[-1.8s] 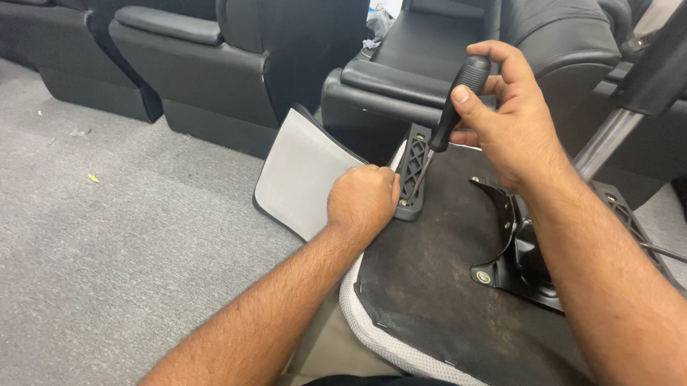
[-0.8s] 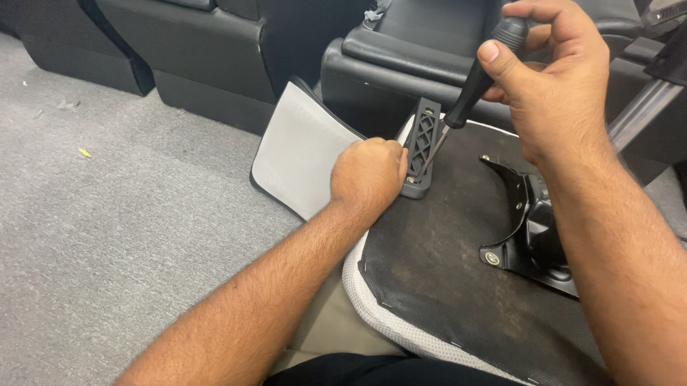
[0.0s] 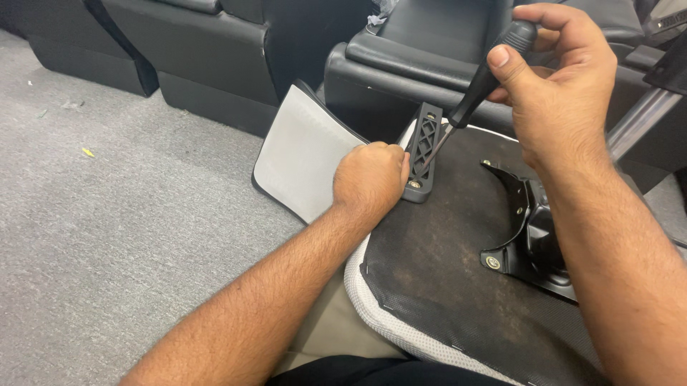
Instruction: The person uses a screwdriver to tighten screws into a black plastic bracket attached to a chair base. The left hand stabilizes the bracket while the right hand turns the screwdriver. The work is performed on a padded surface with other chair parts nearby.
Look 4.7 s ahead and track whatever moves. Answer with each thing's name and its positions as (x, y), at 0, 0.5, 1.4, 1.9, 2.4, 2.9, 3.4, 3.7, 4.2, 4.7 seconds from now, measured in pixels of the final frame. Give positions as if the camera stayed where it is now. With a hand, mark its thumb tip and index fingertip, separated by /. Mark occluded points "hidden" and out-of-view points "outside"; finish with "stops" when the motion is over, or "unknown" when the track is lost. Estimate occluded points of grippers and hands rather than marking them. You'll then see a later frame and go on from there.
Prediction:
left hand: (407, 157)/(390, 168) (406, 155)/(389, 167) (406, 156)/(389, 170) (408, 156)/(390, 168) (408, 156)/(390, 171) (422, 163)/(410, 169) (412, 190)/(412, 178) (419, 185)/(414, 179) (421, 184)/(412, 183) (418, 189)/(412, 184)
right hand: (488, 46)/(514, 11) (478, 44)/(487, 7) (470, 46)/(489, 3) (482, 46)/(494, 25) (481, 44)/(499, 23) (479, 52)/(500, 31) (473, 58)/(495, 40) (481, 54)/(506, 14) (479, 82)/(493, 29) (486, 76)/(498, 28)

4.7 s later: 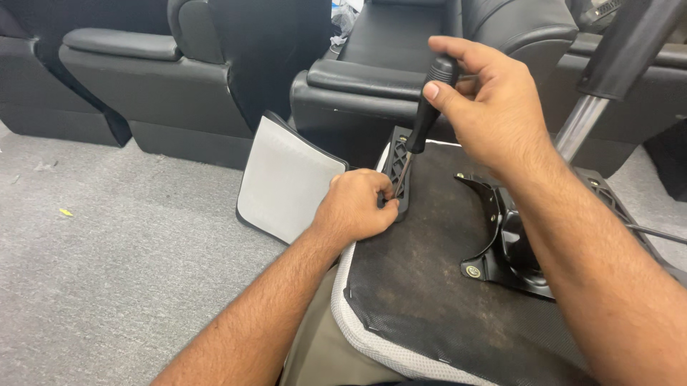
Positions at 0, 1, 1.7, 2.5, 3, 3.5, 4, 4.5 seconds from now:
right hand: (431, 96)/(435, 51) (423, 83)/(443, 57) (441, 78)/(450, 41) (435, 80)/(440, 58) (436, 83)/(441, 40) (445, 80)/(437, 42) (424, 88)/(435, 55) (425, 85)/(437, 61)

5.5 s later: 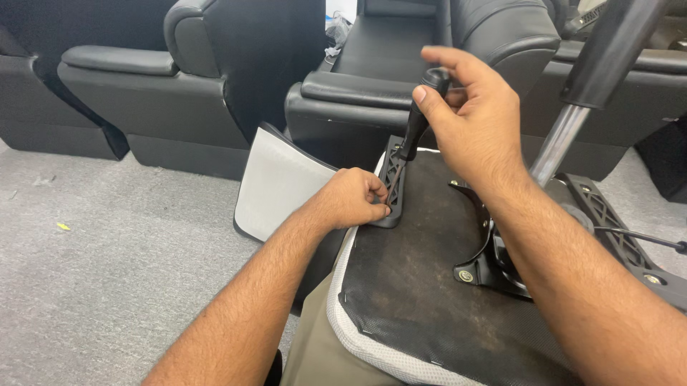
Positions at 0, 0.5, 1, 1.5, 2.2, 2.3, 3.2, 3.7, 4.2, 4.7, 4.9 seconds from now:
right hand: (421, 95)/(425, 60) (429, 89)/(434, 49) (432, 92)/(430, 59) (424, 92)/(420, 63) (420, 94)/(422, 62) (428, 89)/(426, 50) (421, 89)/(417, 59) (415, 95)/(428, 74) (425, 96)/(426, 65) (425, 95)/(423, 54) (418, 94)/(432, 70)

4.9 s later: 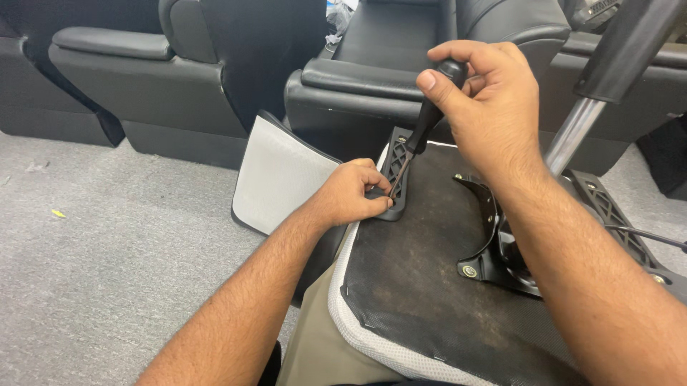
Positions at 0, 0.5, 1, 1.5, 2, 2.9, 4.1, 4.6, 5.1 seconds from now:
right hand: (426, 80)/(441, 55) (425, 86)/(431, 53) (436, 79)/(432, 39) (434, 80)/(427, 48) (429, 78)/(433, 53) (425, 82)/(437, 57) (421, 81)/(432, 54) (420, 88)/(429, 62) (431, 85)/(428, 49)

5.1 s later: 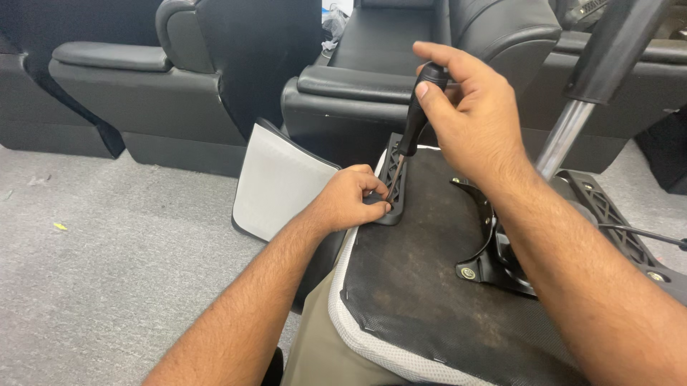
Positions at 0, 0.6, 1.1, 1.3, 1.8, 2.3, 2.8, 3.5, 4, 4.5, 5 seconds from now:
right hand: (424, 92)/(420, 58) (428, 84)/(425, 53) (417, 87)/(426, 59) (424, 86)/(427, 54) (432, 77)/(431, 35) (426, 81)/(429, 35) (425, 88)/(427, 51) (425, 81)/(438, 29) (427, 79)/(429, 36) (431, 81)/(425, 49) (420, 98)/(422, 61)

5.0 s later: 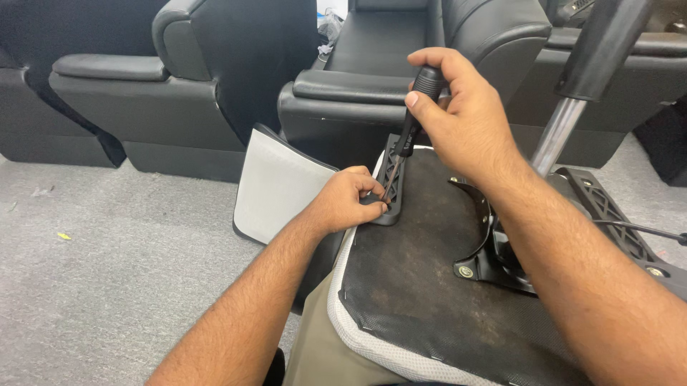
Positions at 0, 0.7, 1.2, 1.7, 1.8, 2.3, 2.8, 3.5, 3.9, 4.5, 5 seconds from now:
black-handled screwdriver: (408, 135) (447, 103) (447, 109) (444, 108) (444, 109) (443, 108) (445, 110) (455, 104) (453, 109) (445, 99) (426, 88)
brass screw: (384, 206) (386, 205) (387, 203) (384, 208) (386, 208) hidden hidden (363, 141) (362, 142) hidden hidden
left hand: (382, 212)/(383, 201) (392, 208)/(388, 204) (391, 206)/(387, 199) (387, 211)/(382, 209) (384, 210)/(378, 210) (382, 203)/(369, 202) (394, 199)/(372, 203) (357, 125)/(365, 146) (358, 126)/(375, 129) (393, 166)/(371, 175) (393, 172)/(376, 175)
right hand: (411, 100)/(412, 63) (464, 59)/(479, 26) (462, 58)/(476, 22) (463, 62)/(477, 29) (464, 63)/(478, 29) (464, 68)/(476, 36) (461, 66)/(472, 27) (473, 67)/(486, 34) (467, 64)/(482, 33) (446, 63)/(462, 30) (426, 59)/(439, 36)

